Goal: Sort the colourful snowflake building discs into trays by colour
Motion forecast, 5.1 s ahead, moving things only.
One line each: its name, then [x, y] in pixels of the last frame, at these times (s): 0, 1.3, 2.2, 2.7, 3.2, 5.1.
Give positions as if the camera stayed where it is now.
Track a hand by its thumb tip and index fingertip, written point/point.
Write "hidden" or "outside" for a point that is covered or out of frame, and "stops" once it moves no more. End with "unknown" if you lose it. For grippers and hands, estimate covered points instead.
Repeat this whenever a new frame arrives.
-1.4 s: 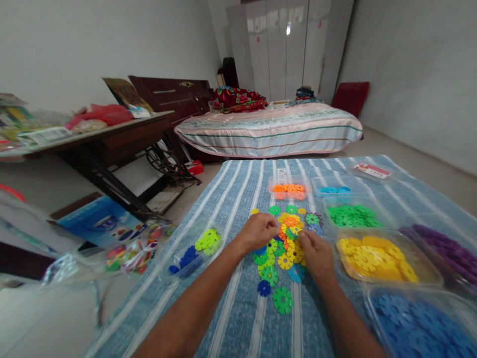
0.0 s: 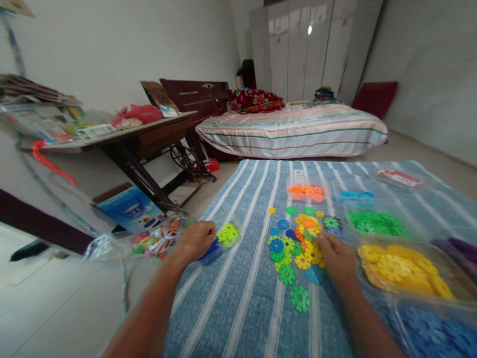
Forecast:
left hand: [211, 236]/[212, 241] [288, 235]/[289, 233] [275, 227]/[279, 229] [203, 240]/[207, 244] [237, 233]/[239, 238] [379, 295]/[380, 290]

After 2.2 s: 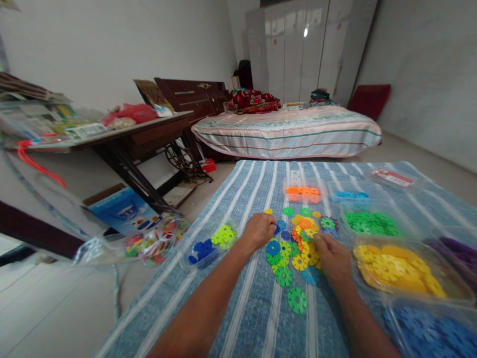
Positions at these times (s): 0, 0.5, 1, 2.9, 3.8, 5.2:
left hand: [272, 228]/[276, 231] [199, 242]/[203, 247] [234, 235]/[236, 240] [376, 296]/[377, 291] [276, 262]/[274, 259] [289, 287]/[287, 277]

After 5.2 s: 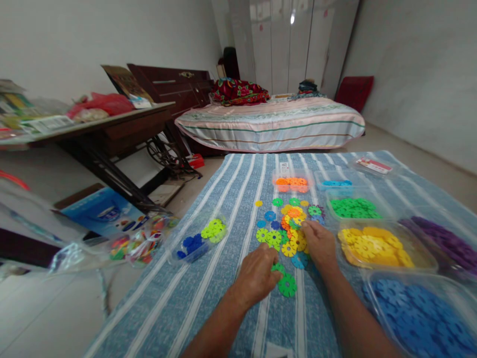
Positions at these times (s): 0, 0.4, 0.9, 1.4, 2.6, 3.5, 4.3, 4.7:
green snowflake disc: [279, 271] [278, 273] [287, 260] [367, 186] hidden hidden hidden hidden
lime snowflake disc: [274, 239] [274, 239] [274, 239] [274, 239] [274, 239] [274, 239] [255, 226] hidden
left hand: [278, 275]/[276, 266] [278, 282]/[276, 271] [286, 252]/[285, 254] [354, 187]/[348, 183] [282, 275]/[282, 275] [272, 227]/[272, 228] [254, 224]/[252, 227] [209, 218]/[209, 222]

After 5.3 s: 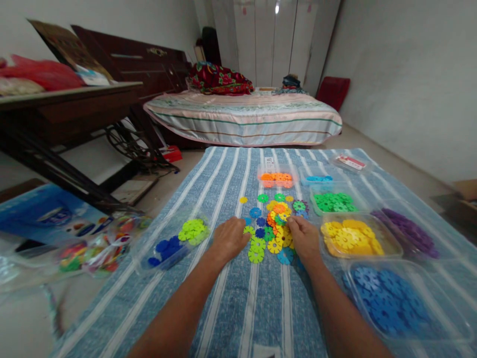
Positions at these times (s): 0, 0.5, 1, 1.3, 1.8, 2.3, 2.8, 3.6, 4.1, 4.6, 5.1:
lime snowflake disc: [249, 233] [237, 231] hidden hidden hidden hidden hidden hidden hidden hidden hidden
lime snowflake disc: [258, 245] [258, 245] [258, 245] [258, 245] [260, 244] [238, 243] hidden hidden hidden hidden hidden
left hand: [247, 234]/[244, 233] [234, 229]/[233, 232] [192, 225]/[195, 228] [226, 225]/[226, 229] [260, 249]/[255, 244] [237, 241]/[233, 244] [189, 224]/[188, 228] [260, 224]/[261, 222] [234, 228]/[236, 229] [169, 234]/[172, 234] [259, 238]/[260, 237]

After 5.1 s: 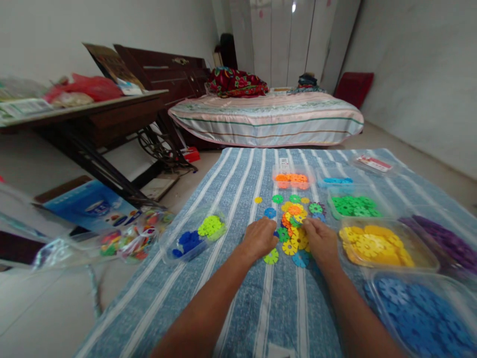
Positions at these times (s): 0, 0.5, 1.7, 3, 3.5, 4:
dark blue snowflake disc: [277, 234] [225, 229] hidden hidden hidden hidden
left hand: [274, 237]/[274, 236] [225, 228]/[226, 232] [261, 222]/[260, 219] [297, 258]/[296, 257] [304, 263]/[298, 257] unknown

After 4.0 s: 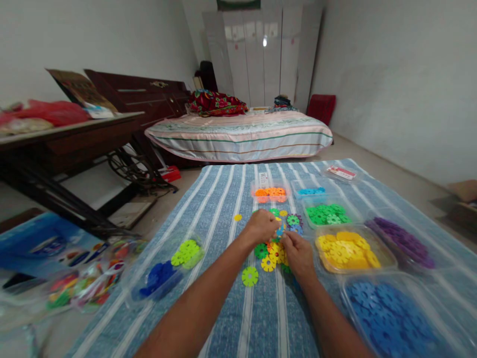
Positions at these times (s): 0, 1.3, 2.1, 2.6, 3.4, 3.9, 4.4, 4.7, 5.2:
lime snowflake disc: [250, 275] [250, 275] [250, 275] [250, 275] [250, 275] [250, 275] [250, 275] [250, 275] [255, 287]
yellow snowflake disc: [268, 264] [268, 264] [268, 264] [268, 264] [268, 264] [269, 266] [319, 240] hidden hidden

